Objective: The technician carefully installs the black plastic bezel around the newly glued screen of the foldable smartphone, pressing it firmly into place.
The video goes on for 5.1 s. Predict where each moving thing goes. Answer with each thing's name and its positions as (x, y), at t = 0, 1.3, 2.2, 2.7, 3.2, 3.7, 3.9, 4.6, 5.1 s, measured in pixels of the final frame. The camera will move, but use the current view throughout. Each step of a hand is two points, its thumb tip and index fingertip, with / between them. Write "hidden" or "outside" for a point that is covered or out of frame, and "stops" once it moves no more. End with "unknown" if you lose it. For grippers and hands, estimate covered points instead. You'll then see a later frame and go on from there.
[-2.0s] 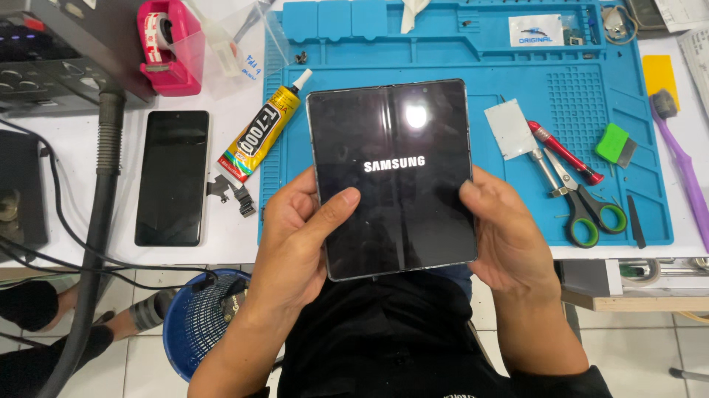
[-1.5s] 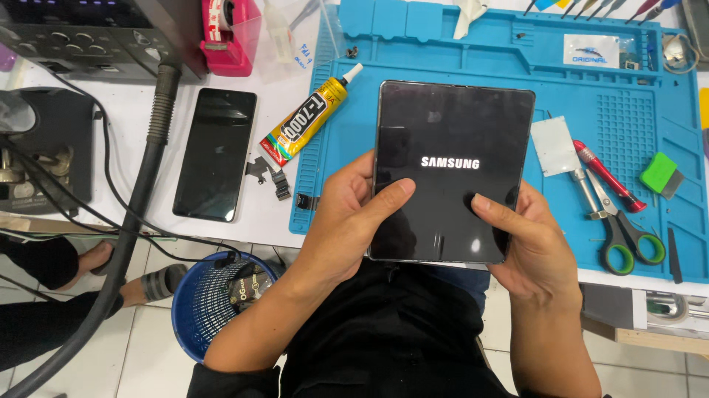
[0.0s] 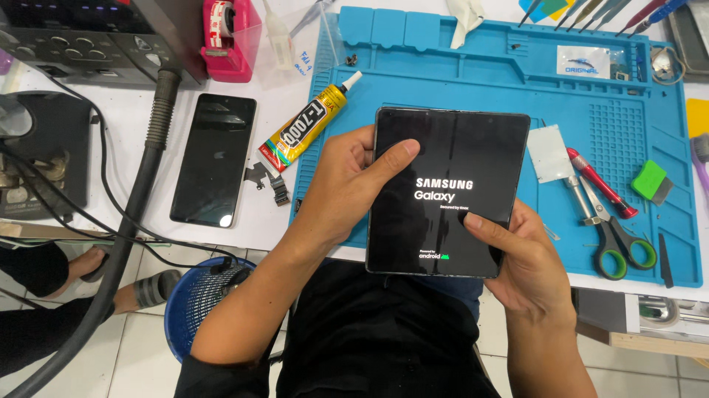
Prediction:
foldable Samsung smartphone: (445, 192) (431, 157) stops
white drawer with wooden front: (667, 323) (667, 323) (667, 323) (667, 323) (667, 323) (667, 323) (667, 323) (667, 323) (698, 366)
left hand: (415, 144)/(422, 145) (405, 159)/(414, 145) (369, 174)/(365, 132) (353, 190)/(350, 139) (313, 200)/(325, 211) (346, 225)/(341, 214) (421, 243)/(419, 218) outside outside
right hand: (467, 219)/(457, 185) (507, 188)/(479, 151) (521, 208)/(499, 162) (536, 243)/(520, 179) (632, 245)/(594, 252) outside/(666, 284) outside outside outside

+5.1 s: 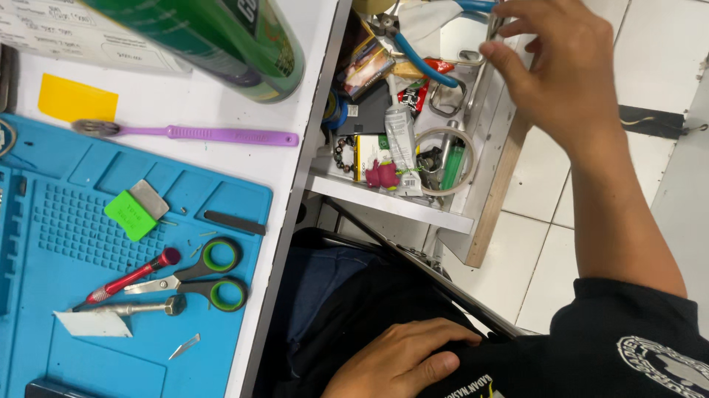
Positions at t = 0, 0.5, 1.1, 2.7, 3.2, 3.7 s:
green spray can: (222, 42) (222, 42) (222, 42) (222, 42) (250, 193) (271, 309)
left hand: (460, 356)/(480, 341) (444, 358)/(453, 326) (397, 378)/(405, 347) outside outside outside
right hand: (485, 45)/(493, 18) (474, 38)/(465, 23) (467, 61)/(443, 41) outside unknown

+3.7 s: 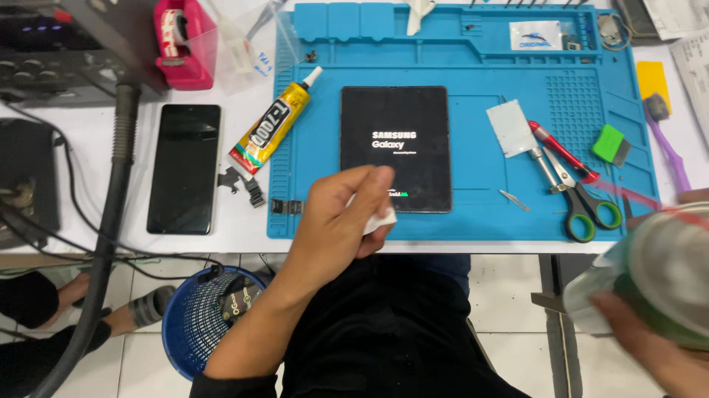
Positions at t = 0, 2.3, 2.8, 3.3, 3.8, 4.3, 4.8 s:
folded white tissue: (379, 218) (346, 183) (410, 217) (362, 89) (342, 90) (368, 98) (378, 91)
left hand: (389, 170)/(377, 218) (334, 193)/(352, 159) (388, 221)/(396, 219) (336, 239)/(349, 234) (324, 234)/(340, 232) (320, 233)/(338, 232) (334, 237)/(350, 235)

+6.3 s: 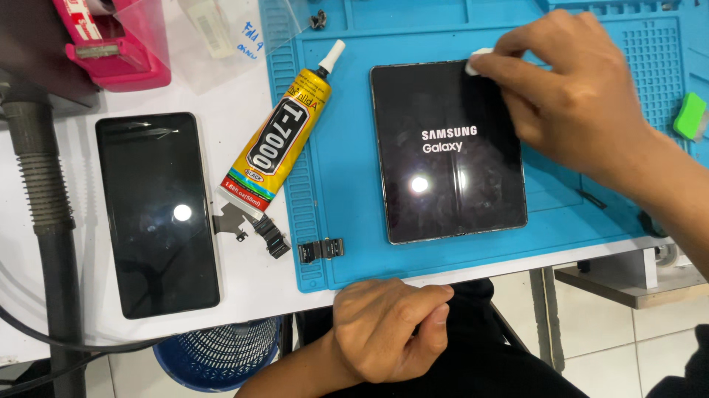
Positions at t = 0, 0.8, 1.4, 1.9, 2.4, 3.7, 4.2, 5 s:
folded white tissue: (477, 61) (496, 63) (497, 104) (514, 196) (503, 119) (495, 226) (462, 230) (474, 235)
left hand: (438, 308)/(445, 292) (439, 305)/(445, 291) (440, 305)/(445, 290) (441, 301)/(444, 286) (429, 301)/(433, 282) stops
right hand: (502, 63)/(476, 63) (522, 67)/(495, 66) (523, 110)/(495, 108) (542, 203)/(511, 197) (520, 120)/(503, 127) (516, 225)/(479, 235) (493, 237)/(460, 246) (505, 247)/(470, 250)

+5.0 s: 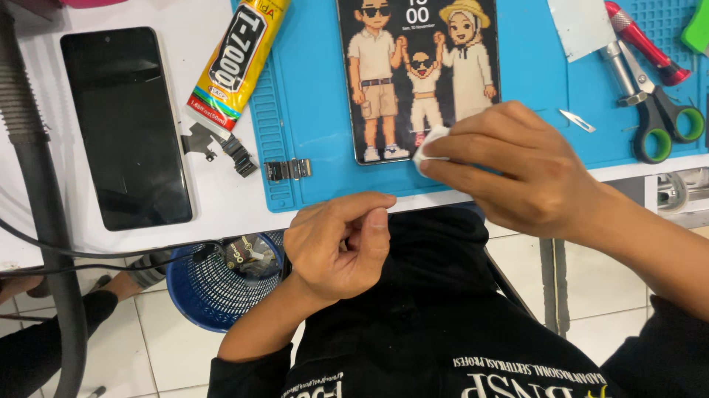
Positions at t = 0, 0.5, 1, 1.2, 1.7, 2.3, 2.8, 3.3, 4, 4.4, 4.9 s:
folded white tissue: (430, 148) (432, 128) outside (416, 110) outside outside (345, 39) (362, 133) (365, 143) (400, 124) (437, 8)
left hand: (377, 208)/(387, 198) (380, 208)/(390, 197) (379, 214)/(387, 201) (379, 211)/(388, 199) (377, 216)/(386, 203) (376, 220)/(386, 208) (347, 244)/(362, 231) (349, 244)/(366, 232) (345, 242)/(360, 229) (347, 243)/(361, 233) (353, 245)/(363, 236)
right hand: (460, 158)/(426, 164) (458, 122)/(426, 141) (439, 1)/(416, 6) (444, 101)/(414, 111) outside outside (371, 34)/(345, 45) (384, 116)/(352, 129) (395, 129)/(358, 145) (437, 107)/(396, 122) (463, 8)/(432, 16)

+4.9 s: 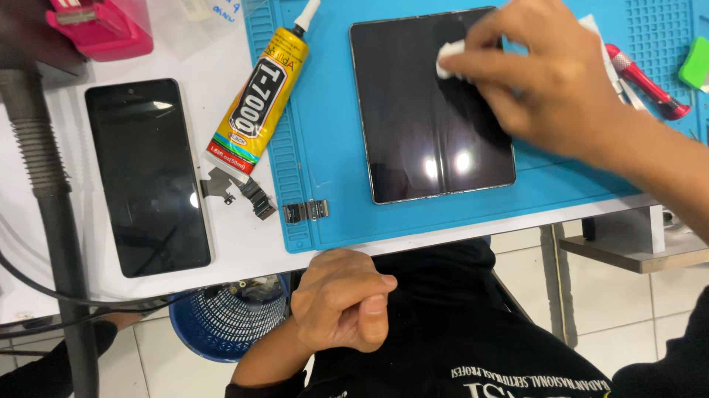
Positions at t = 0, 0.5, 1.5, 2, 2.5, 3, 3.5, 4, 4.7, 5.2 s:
folded white tissue: (450, 59) (469, 44) (388, 195) (484, 178) (487, 54) (484, 169) (448, 97) (392, 39) (365, 164) (358, 103)
left hand: (378, 291)/(387, 281) (382, 290)/(393, 279) (387, 290)/(399, 274) (392, 286)/(401, 272) (392, 288)/(399, 275) (392, 286)/(404, 271) (392, 288)/(400, 270) (391, 284)/(401, 269) (391, 286)/(404, 271) (378, 281)/(384, 281)
right hand: (474, 58)/(446, 67) (484, 44)/(464, 53) (415, 189)/(386, 202) (521, 174)/(476, 184) (504, 49)/(485, 51) (522, 150)/(479, 162) (477, 95)/(442, 105) (410, 44)/(386, 47) (385, 164)/(360, 163) (376, 107)/(355, 109)

